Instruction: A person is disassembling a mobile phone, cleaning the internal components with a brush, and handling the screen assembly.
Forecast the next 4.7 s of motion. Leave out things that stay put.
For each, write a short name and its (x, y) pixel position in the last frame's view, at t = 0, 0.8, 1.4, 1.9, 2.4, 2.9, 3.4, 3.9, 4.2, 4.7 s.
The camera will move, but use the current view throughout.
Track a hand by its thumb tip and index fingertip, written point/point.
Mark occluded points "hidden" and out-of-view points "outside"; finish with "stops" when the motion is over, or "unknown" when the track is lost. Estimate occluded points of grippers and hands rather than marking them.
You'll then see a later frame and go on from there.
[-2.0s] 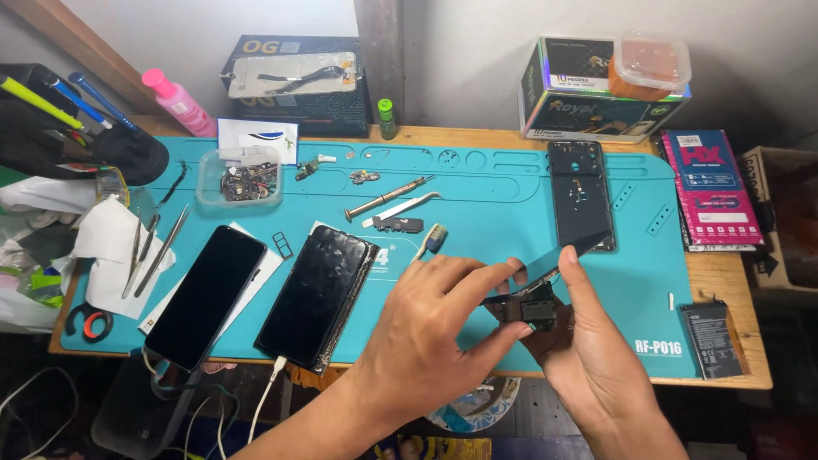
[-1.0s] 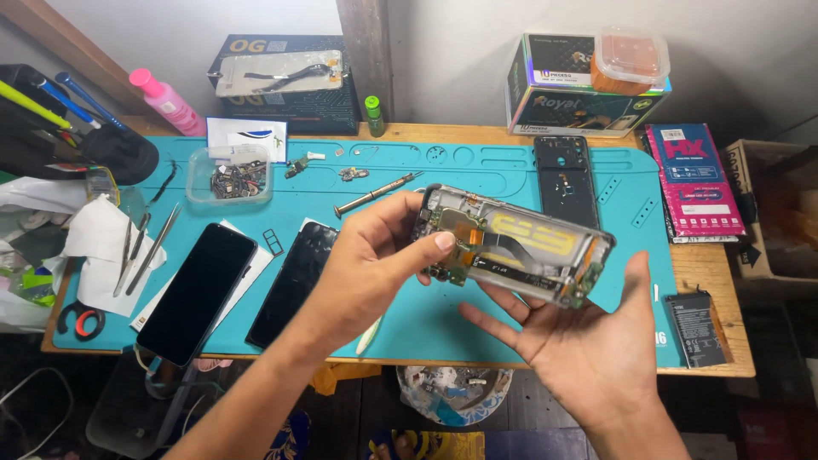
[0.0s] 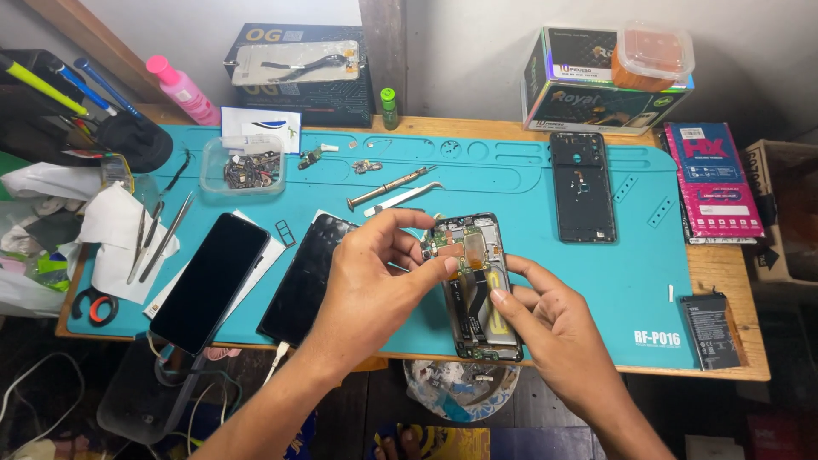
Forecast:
phone midframe with flex cables: (478, 289) (489, 313) (740, 198) outside outside (691, 214) (548, 232) (526, 250) (515, 228) (547, 236)
phone screen panel: hidden hidden hidden hidden hidden hidden (544, 229) (520, 246) (511, 224) (538, 227)
green phone motherboard: (463, 247) (479, 268) (470, 237) (640, 279) (710, 206) (704, 208) (697, 211) stops
left hand: (455, 257)/(438, 228) (479, 267)/(473, 268) (470, 240)/(475, 246) (638, 271)/(641, 277) (714, 200)/(712, 191) (660, 171)/(654, 198) (541, 270)/(542, 241) (511, 286)/(510, 254) (479, 256)/(482, 242) (505, 285)/(508, 262)
right hand: (494, 292)/(480, 256) (500, 280)/(483, 287) (804, 205)/(776, 184) outside outside (702, 217)/(710, 176) (513, 278)/(551, 198) (503, 285)/(528, 215) (505, 277)/(611, 194) (561, 235)/(530, 215)

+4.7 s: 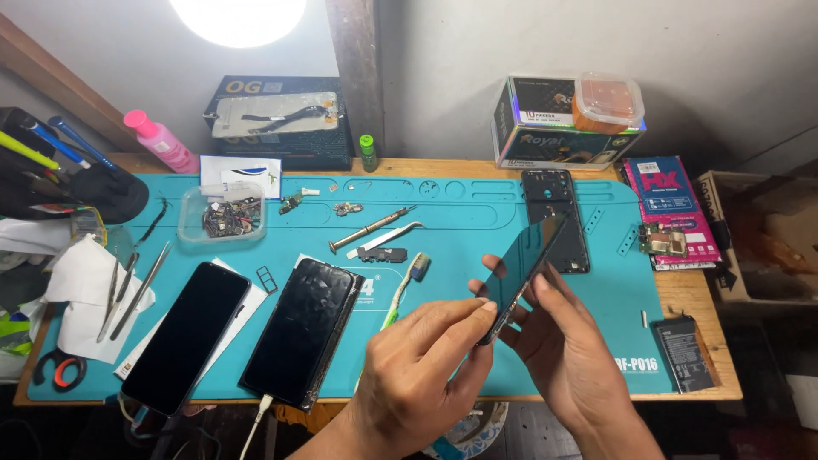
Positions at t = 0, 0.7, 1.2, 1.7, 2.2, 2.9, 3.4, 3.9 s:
phone midframe with flex cables: (527, 279) (519, 294) (516, 291) (515, 294) (518, 298) (521, 296) (531, 293) (542, 293)
phone screen panel: (518, 271) (511, 288) (508, 285) (507, 287) (511, 291) (513, 290) (522, 288) (533, 287)
left hand: (490, 332)/(492, 310) (488, 359)/(500, 327) (481, 355)/(492, 324) (481, 359)/(491, 328) (487, 364)/(493, 329) (487, 363)/(493, 330) (475, 356)/(492, 332) (488, 360)/(500, 337)
right hand: (540, 276)/(509, 255) (514, 293)/(507, 257) (507, 293)/(507, 253) (505, 299)/(509, 255) (506, 303)/(509, 257) (508, 305)/(509, 252) (525, 292)/(520, 253) (539, 289)/(527, 256)

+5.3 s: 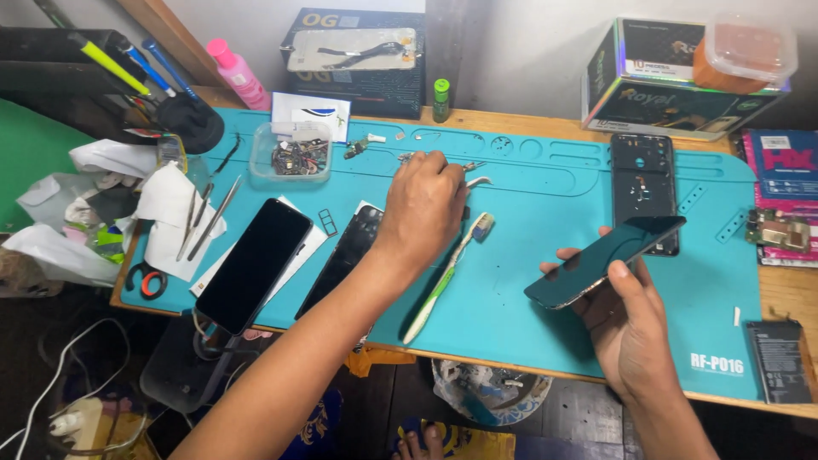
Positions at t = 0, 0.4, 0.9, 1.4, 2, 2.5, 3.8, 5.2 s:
phone midframe with flex cables: (608, 268) (626, 267) (624, 269) (625, 272) (628, 275) (632, 271) (660, 268) (639, 265)
phone screen panel: (601, 261) (618, 259) (615, 259) (616, 263) (619, 267) (623, 263) (653, 260) (631, 258)
curved silver tweezers: (463, 187) (552, 275) (535, 316) (534, 318) (558, 321) (558, 325) (540, 329) (538, 319)
left hand: (460, 183)/(455, 184) (556, 287)/(563, 268) (559, 314)/(549, 331) (561, 312)/(550, 333) (578, 325)/(566, 326) (585, 330)/(571, 339) (570, 325)/(554, 349) (568, 312)/(553, 335)
right hand: (614, 262)/(600, 231) (630, 261)/(606, 230) (639, 260)/(609, 229) (638, 262)/(607, 229) (647, 267)/(608, 231) (637, 283)/(612, 223) (630, 294)/(657, 210) (625, 280)/(630, 213)

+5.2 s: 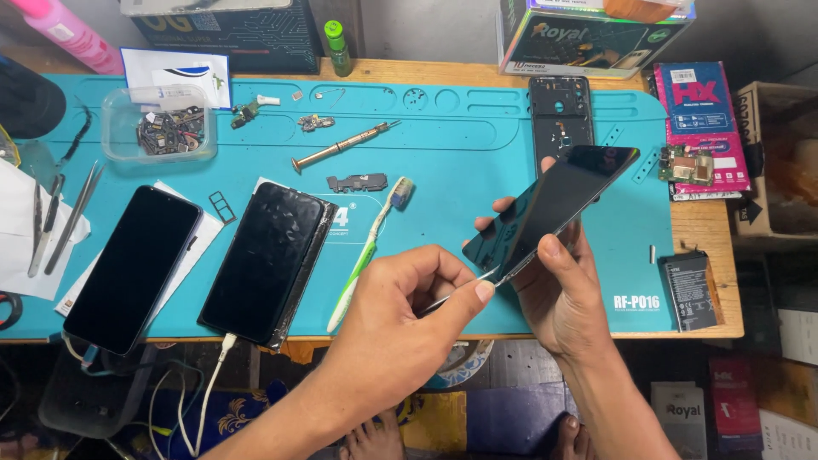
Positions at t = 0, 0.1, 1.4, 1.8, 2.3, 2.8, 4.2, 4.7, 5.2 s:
phone midframe with flex cables: (557, 221) (558, 221) (551, 224) (550, 222) (546, 222) (543, 222) (539, 224) stops
phone screen panel: (550, 213) (550, 213) (543, 216) (542, 214) (539, 213) (537, 213) (529, 215) (530, 218) (532, 221)
left hand: (488, 282)/(473, 309) (490, 284)/(477, 310) (489, 294)/(468, 300) (481, 288)/(463, 290) (476, 286)/(459, 289) (473, 283)/(448, 296) (475, 293)/(485, 280) (478, 292)/(492, 306) (483, 292)/(500, 303)
right hand: (543, 239)/(548, 165) (549, 236)/(545, 168) (542, 241)/(536, 174) (534, 234)/(540, 173) (526, 237)/(539, 175) (523, 235)/(537, 176) (508, 259)/(513, 185) (512, 267)/(511, 180) (516, 274)/(514, 176)

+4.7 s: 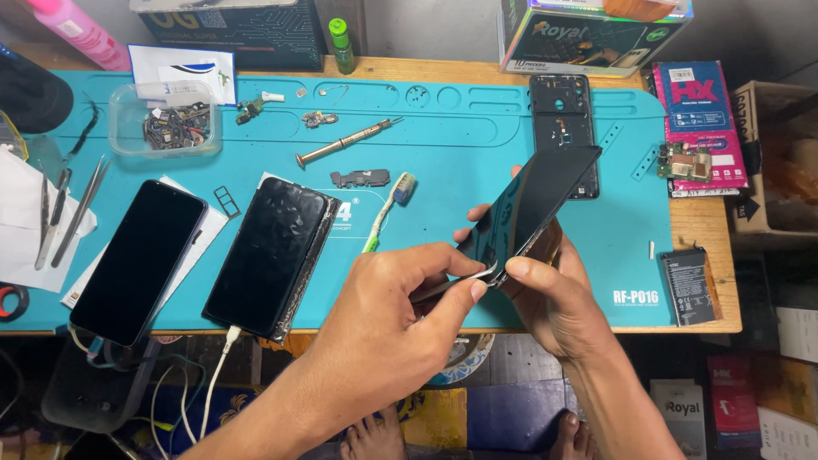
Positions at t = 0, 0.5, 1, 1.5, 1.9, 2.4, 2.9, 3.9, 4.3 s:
phone midframe with flex cables: (538, 222) (539, 225) (542, 223) (539, 222) (545, 220) (556, 210) (560, 212) (552, 221) (528, 218)
phone screen panel: (529, 213) (530, 216) (533, 214) (531, 215) (538, 213) (550, 201) (554, 203) (543, 212) (515, 210)
curved silver tweezers: (454, 282) (457, 284) (460, 285) (466, 271) (459, 277) (446, 272) (456, 274) (433, 245) (342, 183)
left hand: (478, 285)/(491, 299) (483, 285)/(499, 296) (485, 287)/(498, 280) (478, 281)/(477, 264) (481, 278)/(488, 279) (473, 272)/(475, 272) (480, 276)/(488, 278) (461, 244)/(455, 266) (356, 188)/(366, 169)
right hand: (511, 261)/(510, 177) (515, 267)/(513, 172) (517, 271)/(518, 166) (511, 261)/(512, 192) (512, 263)/(509, 194) (497, 252)/(521, 189) (506, 260)/(516, 194) (504, 260)/(505, 209) (491, 252)/(498, 218)

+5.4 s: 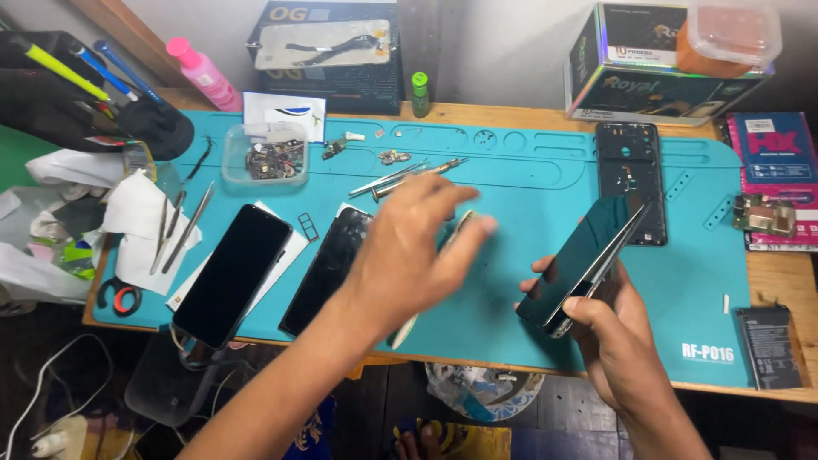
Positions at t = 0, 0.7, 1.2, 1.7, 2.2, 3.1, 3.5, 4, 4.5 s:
phone midframe with flex cables: (593, 271) (597, 270) (591, 271) (570, 280) (583, 289) (592, 352) (587, 350) (590, 358) (576, 358)
phone screen panel: (579, 261) (591, 257) (588, 250) (574, 228) (531, 213) (452, 212) (459, 203) (466, 196) (466, 190)
left hand: (484, 225)/(474, 197) (560, 312)/(561, 288) (551, 303)/(549, 293) (509, 261)/(513, 254) (459, 230)/(469, 214) (376, 157)/(396, 184) (430, 197)/(425, 174) (500, 266)/(481, 247) (497, 239)/(488, 204)
right hand: (567, 300)/(564, 255) (586, 284)/(562, 250) (584, 284)/(556, 269) (591, 302)/(540, 268) (628, 310)/(546, 261) (629, 327)/(516, 296) (588, 281)/(513, 279) (588, 271)/(502, 275) (584, 272)/(503, 276)

